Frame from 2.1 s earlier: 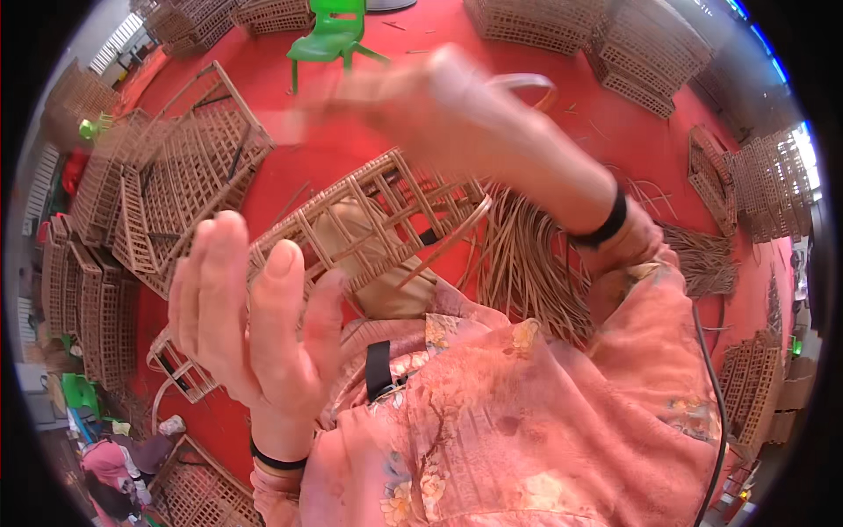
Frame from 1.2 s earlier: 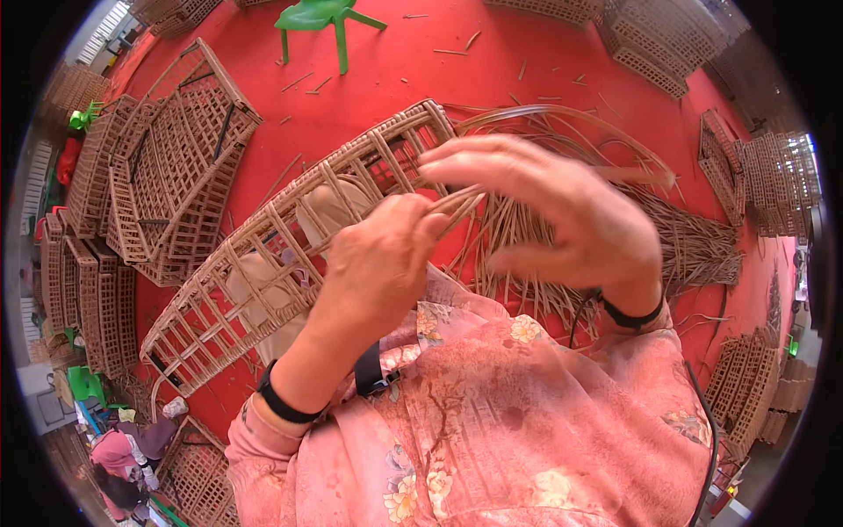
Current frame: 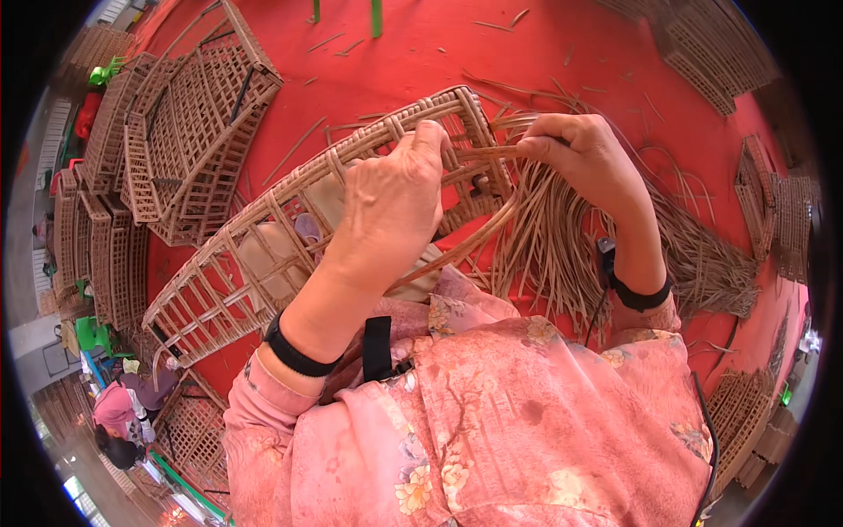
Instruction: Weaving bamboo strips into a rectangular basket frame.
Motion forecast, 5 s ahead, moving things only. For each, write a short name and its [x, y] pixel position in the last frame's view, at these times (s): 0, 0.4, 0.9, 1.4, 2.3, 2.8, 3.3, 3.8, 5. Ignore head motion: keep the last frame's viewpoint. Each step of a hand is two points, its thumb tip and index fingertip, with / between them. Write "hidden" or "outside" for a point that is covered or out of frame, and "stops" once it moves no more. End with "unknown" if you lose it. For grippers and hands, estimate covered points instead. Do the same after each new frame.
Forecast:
long woven basket frame: [316, 217] [314, 218] [318, 226] [311, 228] [298, 240] [296, 241] [249, 272] [271, 265] [263, 265]
long bamboo strip: [485, 154] [487, 155] [455, 157] [423, 168] [416, 162] [408, 169] [217, 359] [334, 244] [269, 254]
left hand: [426, 163]/[432, 146] [432, 168]/[435, 155] [371, 189]/[369, 171] [328, 209]/[328, 189] [351, 196]/[318, 180] [328, 217]/[313, 191] [175, 417]/[149, 419] [298, 241]/[298, 229] [241, 277]/[222, 255]
right hand: [525, 145]/[530, 143] [528, 148]/[532, 150] [525, 134]/[531, 138] [524, 144]/[529, 146] [518, 129]/[521, 130] [524, 138]/[516, 127] [275, 307]/[270, 283] [366, 266]/[370, 251] [300, 237]/[317, 227]

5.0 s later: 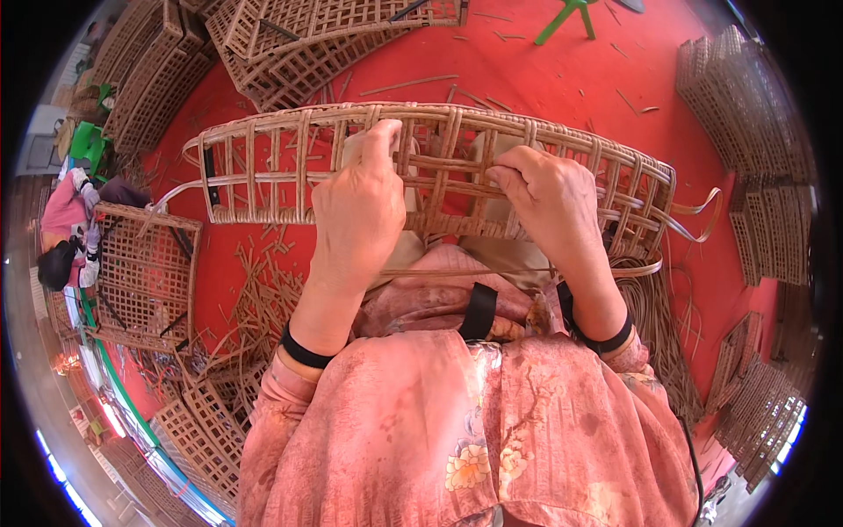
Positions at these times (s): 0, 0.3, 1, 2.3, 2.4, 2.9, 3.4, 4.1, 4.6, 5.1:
long woven basket frame: [432, 169] [420, 166] [383, 178] [389, 165] [389, 162] [381, 159] [382, 153] [439, 143] [445, 165] [448, 153]
long bamboo strip: [448, 163] [446, 158] [377, 163] [374, 143] [373, 140] [257, 149] [313, 139] [302, 128] [261, 149] [376, 142]
long bamboo strip: [454, 273] [454, 273] [454, 273] [454, 273] [454, 273] [454, 273] [454, 273] [454, 273] [454, 273] [560, 265]
left hand: [385, 163]/[389, 127] [383, 155]/[387, 135] [277, 156]/[273, 142] [293, 151]/[286, 138] [290, 149]/[284, 135] [139, 191]/[135, 195] [228, 155]/[220, 149] [246, 153]/[245, 138] [107, 174]/[106, 166] [113, 147]/[94, 141]
right hand: [496, 172]/[512, 175] [490, 173]/[508, 165] [395, 222]/[398, 211] [372, 158]/[384, 157] [371, 153]/[387, 153] [306, 161]/[306, 124] [265, 185]/[279, 179] [281, 170]/[300, 171] [304, 223]/[294, 182] [438, 277]/[451, 268]

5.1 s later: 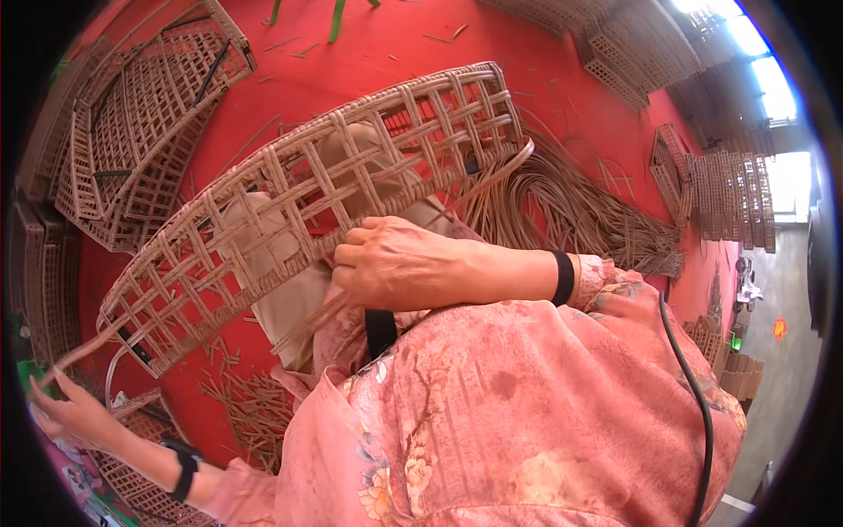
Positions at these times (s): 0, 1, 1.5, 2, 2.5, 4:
long woven basket frame: [303, 198] [303, 198] [303, 198] [303, 198] [303, 198] [318, 189]
long bamboo strip: [244, 217] [298, 183] stops
long bamboo strip: [448, 211] [477, 202] [567, 193] [448, 232] [521, 147] [473, 154]
left hand: [49, 366]/[33, 371] [337, 304]/[338, 305] [488, 231]/[487, 229] [436, 242]/[430, 244] [480, 175]/[473, 176] [430, 181]/[441, 158]
right hand: [357, 294]/[361, 279] [594, 141]/[588, 137] [481, 240]/[482, 170] [514, 217]/[508, 198] [569, 151]/[569, 149] [524, 131]/[522, 136]

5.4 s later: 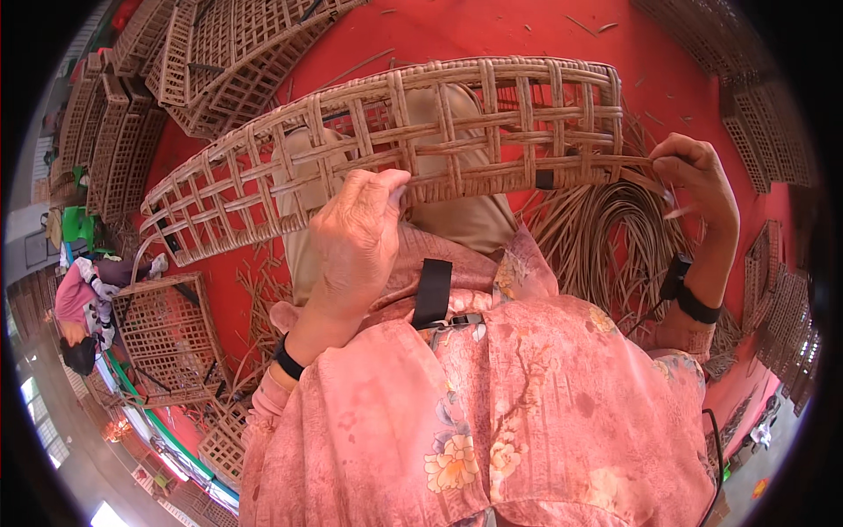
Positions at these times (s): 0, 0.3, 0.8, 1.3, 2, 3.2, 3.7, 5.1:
long woven basket frame: [382, 142] [379, 147] [366, 149] [355, 151] [357, 151] [366, 141] [361, 143] [389, 141]
long bamboo strip: [527, 166] [512, 168] [483, 171] [453, 170] [465, 168] [353, 183] [366, 180] [403, 184]
left hand: [397, 194]/[402, 177] [380, 196]/[382, 173] [354, 198]/[347, 180] [314, 202]/[313, 185] [331, 187]/[305, 181] [115, 322]/[114, 323] [113, 253]/[106, 245] [551, 182]/[565, 154]
right hand: [655, 163]/[652, 161] [642, 162]/[641, 163] [642, 163]/[639, 164] [635, 156]/[635, 160] [645, 159]/[643, 162] [629, 178]/[624, 155] [570, 185]/[570, 149] [578, 180]/[581, 156]

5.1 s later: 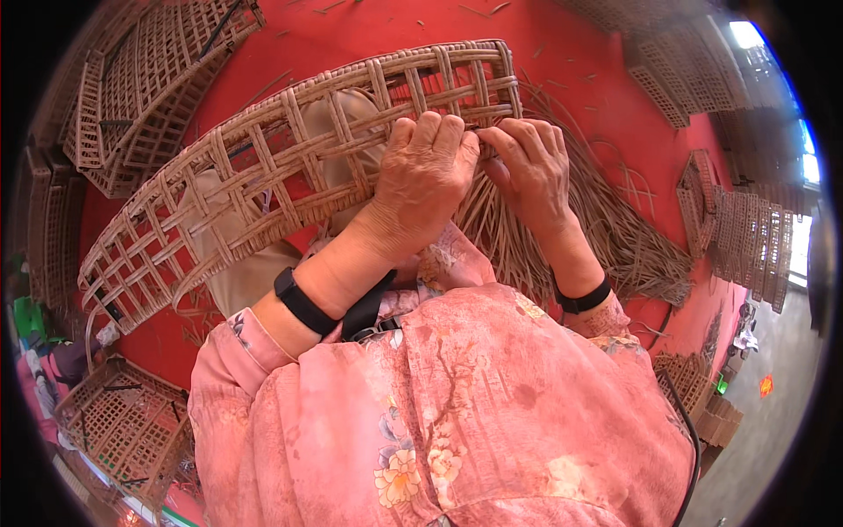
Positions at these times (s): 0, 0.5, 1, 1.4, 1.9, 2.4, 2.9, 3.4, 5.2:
long woven basket frame: [296, 161] [294, 166] [269, 170] [243, 187] [230, 192] [216, 188] [234, 190] [234, 191] [225, 199]
long bamboo strip: [316, 200] [310, 205] [348, 186] [242, 234] [220, 249] [214, 245] [250, 232] [254, 233] [473, 237]
left hand: [461, 164]/[470, 134] [468, 174]/[477, 150] [341, 221]/[338, 179] [339, 215]/[342, 180] [300, 240]/[291, 211] [291, 225]/[291, 191] [242, 255]/[215, 236] [231, 263]/[231, 298] [389, 283]/[370, 226]
right hand: [488, 156]/[486, 133] [483, 156]/[479, 133] [412, 198]/[404, 173] [384, 188]/[368, 170] [356, 211]/[338, 188] [335, 186]/[317, 175] [321, 206]/[289, 194] [309, 223]/[281, 203] unknown

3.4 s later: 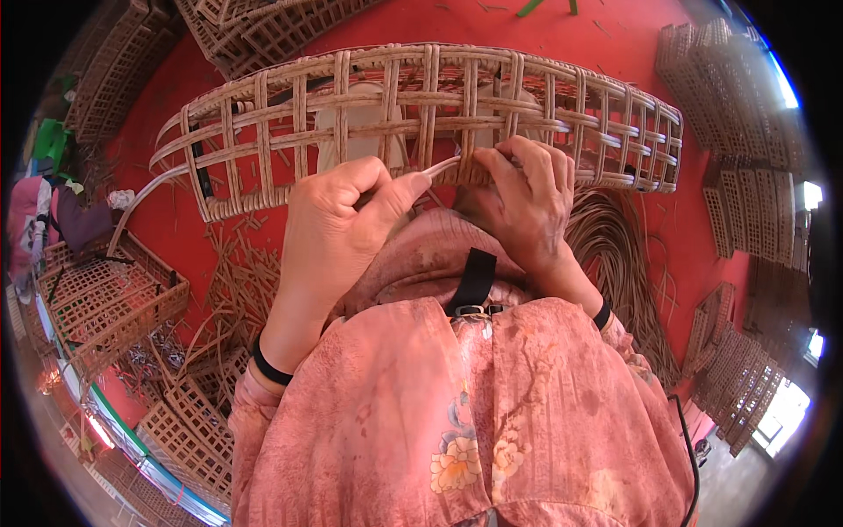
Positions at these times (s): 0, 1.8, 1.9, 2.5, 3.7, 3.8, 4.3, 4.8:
long woven basket frame: [435, 116] [443, 118] [443, 118] [427, 117] [400, 118] [398, 117] [391, 114] [384, 114]
long bamboo strip: [441, 166] [662, 270] [644, 277] [421, 155] [382, 167] [375, 168] [348, 166] [327, 165]
left hand: [418, 180]/[386, 214] [533, 276]/[558, 222] [535, 281]/[557, 235] [376, 155]/[374, 143] [299, 187]/[300, 162] [299, 176]/[292, 155] [260, 182]/[265, 164] [236, 183]/[233, 167]

